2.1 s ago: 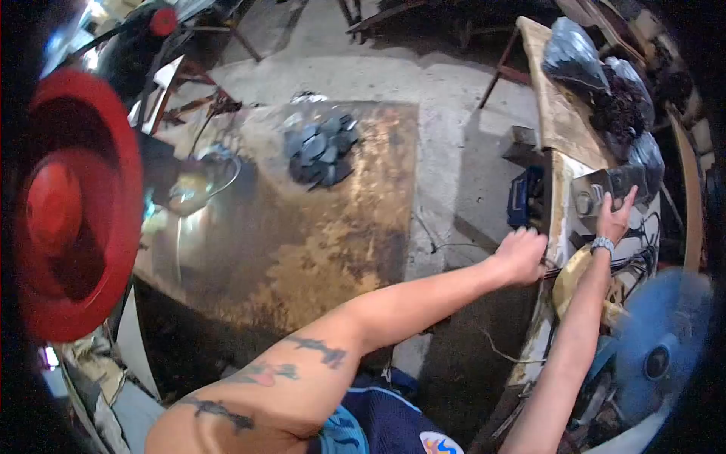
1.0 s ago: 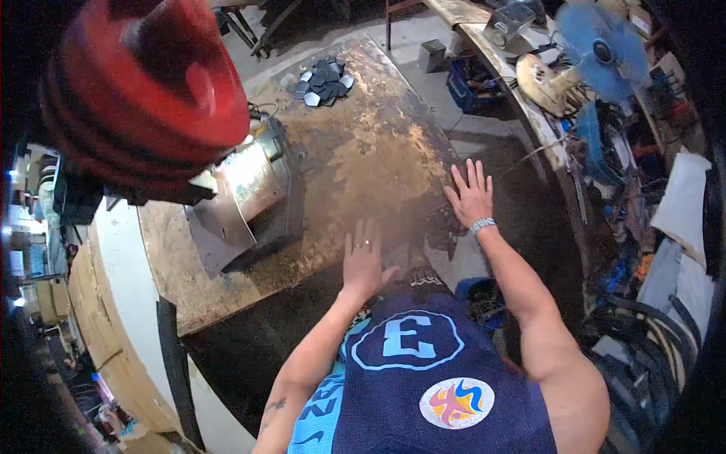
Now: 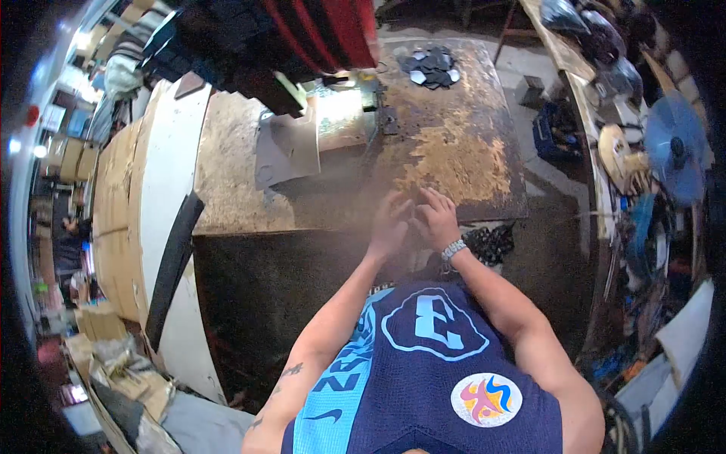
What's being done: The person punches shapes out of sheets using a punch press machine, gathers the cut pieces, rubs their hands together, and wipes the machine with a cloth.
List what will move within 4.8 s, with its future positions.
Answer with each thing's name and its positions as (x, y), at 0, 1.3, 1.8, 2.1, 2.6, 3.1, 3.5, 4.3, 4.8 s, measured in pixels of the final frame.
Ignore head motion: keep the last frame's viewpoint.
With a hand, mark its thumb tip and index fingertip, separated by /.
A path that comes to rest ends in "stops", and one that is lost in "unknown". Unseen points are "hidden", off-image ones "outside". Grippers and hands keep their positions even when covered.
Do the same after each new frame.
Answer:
left hand: (399, 226)/(399, 193) (364, 248)/(366, 219) (373, 223)/(416, 232) (372, 231)/(422, 236) (360, 248)/(377, 254) (238, 304)/(222, 247) (153, 267)/(152, 231) (215, 249)/(220, 195) (125, 205)/(140, 153)
right hand: (415, 220)/(419, 208) (459, 208)/(490, 195) (507, 257)/(475, 228) (481, 247)/(499, 213) (463, 244)/(477, 222) (225, 221)/(229, 204) (169, 264)/(181, 244) (225, 233)/(216, 228) (164, 242)/(173, 202)

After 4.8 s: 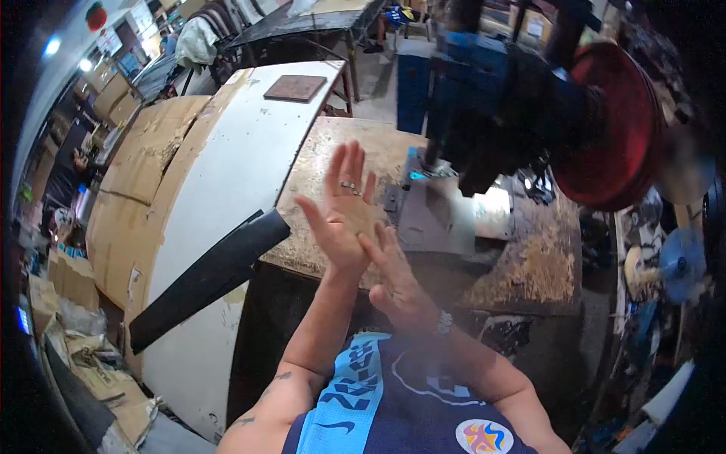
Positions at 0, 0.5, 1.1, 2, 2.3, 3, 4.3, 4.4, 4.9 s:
left hand: (288, 203)/(342, 146) (315, 200)/(341, 172) (446, 342)/(413, 338) (244, 205)/(278, 147) (288, 201)/(335, 167) (377, 264)/(366, 279) (477, 258)/(475, 281) (477, 263)/(477, 292) (486, 271)/(494, 274)
right hand: (374, 291)/(365, 236) (345, 245)/(336, 218) (468, 402)/(413, 348) (317, 283)/(314, 218) (322, 287)/(325, 225) (374, 323)/(372, 274) (465, 358)/(494, 285) (465, 351)/(478, 296) (480, 343)/(497, 299)

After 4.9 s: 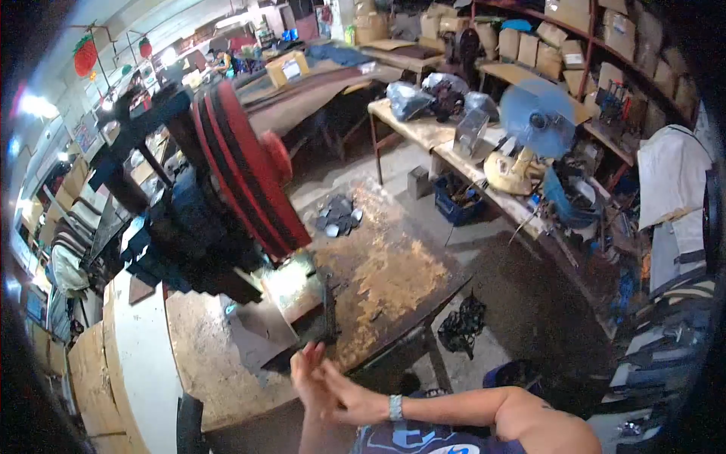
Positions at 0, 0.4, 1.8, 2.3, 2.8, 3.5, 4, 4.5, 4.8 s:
small dark strip: (374, 317) (374, 317) (374, 317) (374, 317) (374, 317) (374, 317) (374, 329) (377, 332) (379, 334)
left hand: (291, 357)/(309, 348) (311, 352)/(351, 330) (385, 327)/(386, 318) (396, 320)/(398, 318) (378, 347)/(378, 358) (376, 322)/(366, 312) (378, 330)/(374, 327) (375, 342)/(372, 339) (375, 342)/(372, 339)
right hand: (328, 413)/(316, 371) (384, 335)/(378, 326) (399, 312)/(395, 317) (404, 316)/(399, 324) (386, 346)/(381, 353) (397, 356)/(397, 329) (406, 326)/(407, 316) (398, 354)/(378, 334) (398, 355)/(378, 336)

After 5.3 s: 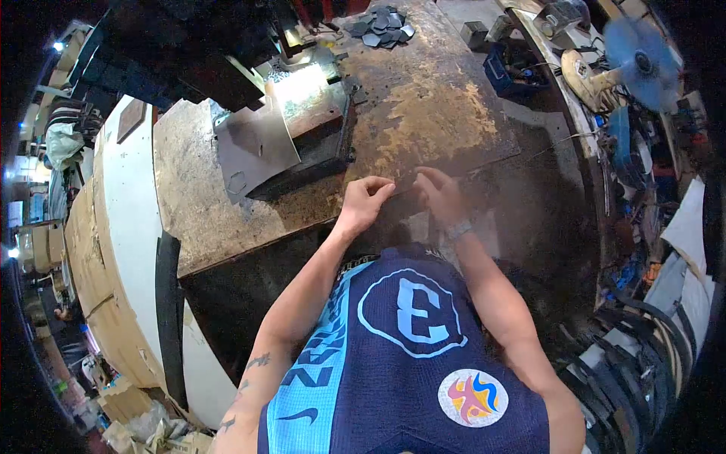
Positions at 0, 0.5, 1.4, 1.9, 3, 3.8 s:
small dark strip: (404, 182) (401, 184) hidden hidden hidden (359, 241)
left hand: (391, 186)/(389, 183) (388, 187)/(391, 200) (392, 198)/(389, 188) (381, 205)/(378, 194) (269, 212)/(261, 200) (259, 136)/(260, 94)
right hand: (418, 177)/(414, 173) (412, 176)/(412, 183) (406, 200)/(401, 183) (396, 201)/(392, 188) (320, 211)/(316, 200) (345, 247)/(351, 238)

